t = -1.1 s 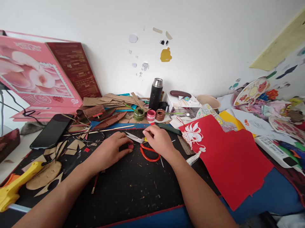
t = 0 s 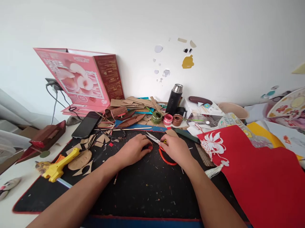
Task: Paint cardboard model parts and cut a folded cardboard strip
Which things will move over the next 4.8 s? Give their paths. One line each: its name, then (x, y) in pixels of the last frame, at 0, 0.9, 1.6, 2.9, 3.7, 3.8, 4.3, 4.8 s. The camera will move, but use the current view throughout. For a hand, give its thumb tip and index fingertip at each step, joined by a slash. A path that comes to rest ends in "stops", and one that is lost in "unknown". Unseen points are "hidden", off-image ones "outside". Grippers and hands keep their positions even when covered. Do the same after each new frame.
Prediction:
left hand: (151, 149)/(152, 148) (121, 131)/(120, 131) (121, 135)/(118, 138) (116, 132)/(114, 132) (124, 138)/(125, 138) (124, 137)/(125, 137) (122, 136)/(122, 137) (122, 136)/(118, 138)
right hand: (160, 142)/(161, 142) (157, 142)/(155, 143) (154, 143)/(153, 146) (154, 145)/(153, 149) (153, 147)/(154, 149) stops

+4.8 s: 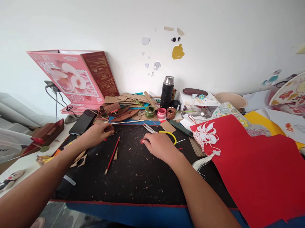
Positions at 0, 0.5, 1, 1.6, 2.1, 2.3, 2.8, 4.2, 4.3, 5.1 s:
left hand: (114, 131)/(111, 133) (108, 136)/(110, 136) (108, 139)/(108, 140) (96, 115)/(95, 116) (104, 124)/(106, 123) (104, 124)/(107, 124) (109, 127)/(107, 127) (109, 124)/(105, 124) (108, 125)/(107, 125) (107, 127)/(112, 126)

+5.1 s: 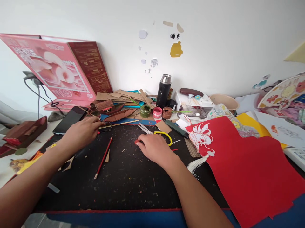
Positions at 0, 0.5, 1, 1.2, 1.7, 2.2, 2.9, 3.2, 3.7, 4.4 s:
left hand: (98, 127)/(104, 125) (120, 121)/(127, 118) (136, 139)/(138, 140) (134, 137)/(134, 142) (134, 137)/(134, 141) (133, 139)/(134, 142) (131, 138)/(134, 141) (130, 137)/(133, 143) (133, 140)/(135, 140) (119, 88)/(119, 87)
right hand: (138, 142)/(141, 143) (137, 141)/(138, 143) (139, 140)/(141, 144) (139, 138)/(140, 143) (139, 138)/(138, 140) (139, 134)/(137, 136) (137, 137)/(135, 139) (143, 139)/(141, 141) (136, 130)/(133, 132) (138, 137)/(134, 138)

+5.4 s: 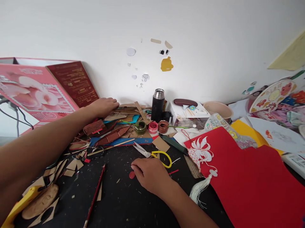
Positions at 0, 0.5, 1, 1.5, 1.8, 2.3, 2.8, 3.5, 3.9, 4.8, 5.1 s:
long brown cardboard strip: (111, 108) (114, 105) (113, 90) (101, 122) (118, 180) (126, 181) (127, 182) (126, 187) (121, 189) (123, 190) (124, 189)
left hand: (114, 110)/(117, 109) (112, 101)/(112, 101) (108, 88)/(109, 87) (88, 122)/(89, 114) (120, 162)/(124, 157) (128, 163)/(129, 159) (129, 168)/(133, 162) (133, 175)/(132, 174) (133, 171)/(136, 166) (132, 163)/(136, 156) (132, 163)/(137, 156)
right hand: (133, 166)/(132, 167) (133, 167)/(132, 169) (133, 168)/(132, 170) (131, 168)/(129, 171) (135, 159)/(132, 163) (147, 146)/(148, 157) (151, 144)/(153, 158) (146, 149)/(152, 159) (135, 157)/(140, 165) (129, 163)/(128, 161) (131, 162)/(127, 160)

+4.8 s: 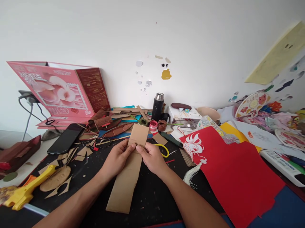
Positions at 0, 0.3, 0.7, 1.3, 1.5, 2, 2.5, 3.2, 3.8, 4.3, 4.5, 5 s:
long brown cardboard strip: (130, 166) (131, 165) (129, 168) (132, 171) (133, 171) (133, 174) (133, 176) (132, 180) (131, 179) (133, 180) (134, 179) (123, 180)
left hand: (139, 143)/(140, 143) (139, 143)/(141, 143) (140, 143)/(141, 144) (139, 144)/(141, 146) (139, 143)/(141, 145) (140, 144)/(141, 144) (137, 142)/(140, 143) (140, 144)/(142, 143) (140, 142)/(140, 145) (141, 143)/(141, 146) (140, 142)/(142, 144) (140, 155)/(142, 154)
right hand: (136, 145)/(133, 147) (137, 145)/(133, 146) (137, 144)/(137, 153) (137, 145)/(134, 153) (140, 142)/(142, 155) (138, 144)/(139, 156) (138, 144)/(144, 156) (137, 145)/(144, 157) (138, 142)/(140, 156) (138, 143)/(135, 153) (141, 140)/(142, 154) (144, 137)/(144, 150)

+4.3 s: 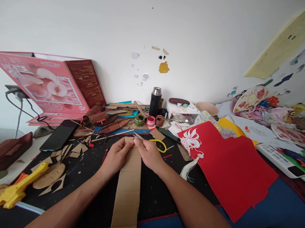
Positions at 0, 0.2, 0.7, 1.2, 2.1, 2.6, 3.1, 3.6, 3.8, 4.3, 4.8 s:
long brown cardboard strip: (129, 175) (130, 175) (119, 176) (120, 174) (117, 171) (132, 150) (143, 139) (153, 131) (153, 131) (152, 132) (154, 130)
left hand: (137, 139)/(138, 142) (135, 138)/(139, 140) (136, 150)/(139, 150) (135, 150)/(139, 149) (133, 145)/(136, 145) (133, 148)/(136, 150) (134, 145)/(133, 148) (131, 139)/(128, 148) (131, 140)/(128, 148) (130, 141)/(127, 147) (134, 145)/(129, 153)
right hand: (135, 139)/(132, 149) (137, 136)/(138, 149) (140, 132)/(141, 146) (145, 129)/(146, 143) (141, 132)/(143, 143) (150, 126)/(152, 139) (135, 137)/(138, 146) (144, 130)/(145, 142) (141, 133)/(144, 145) (142, 132)/(143, 142) (142, 132)/(145, 146)

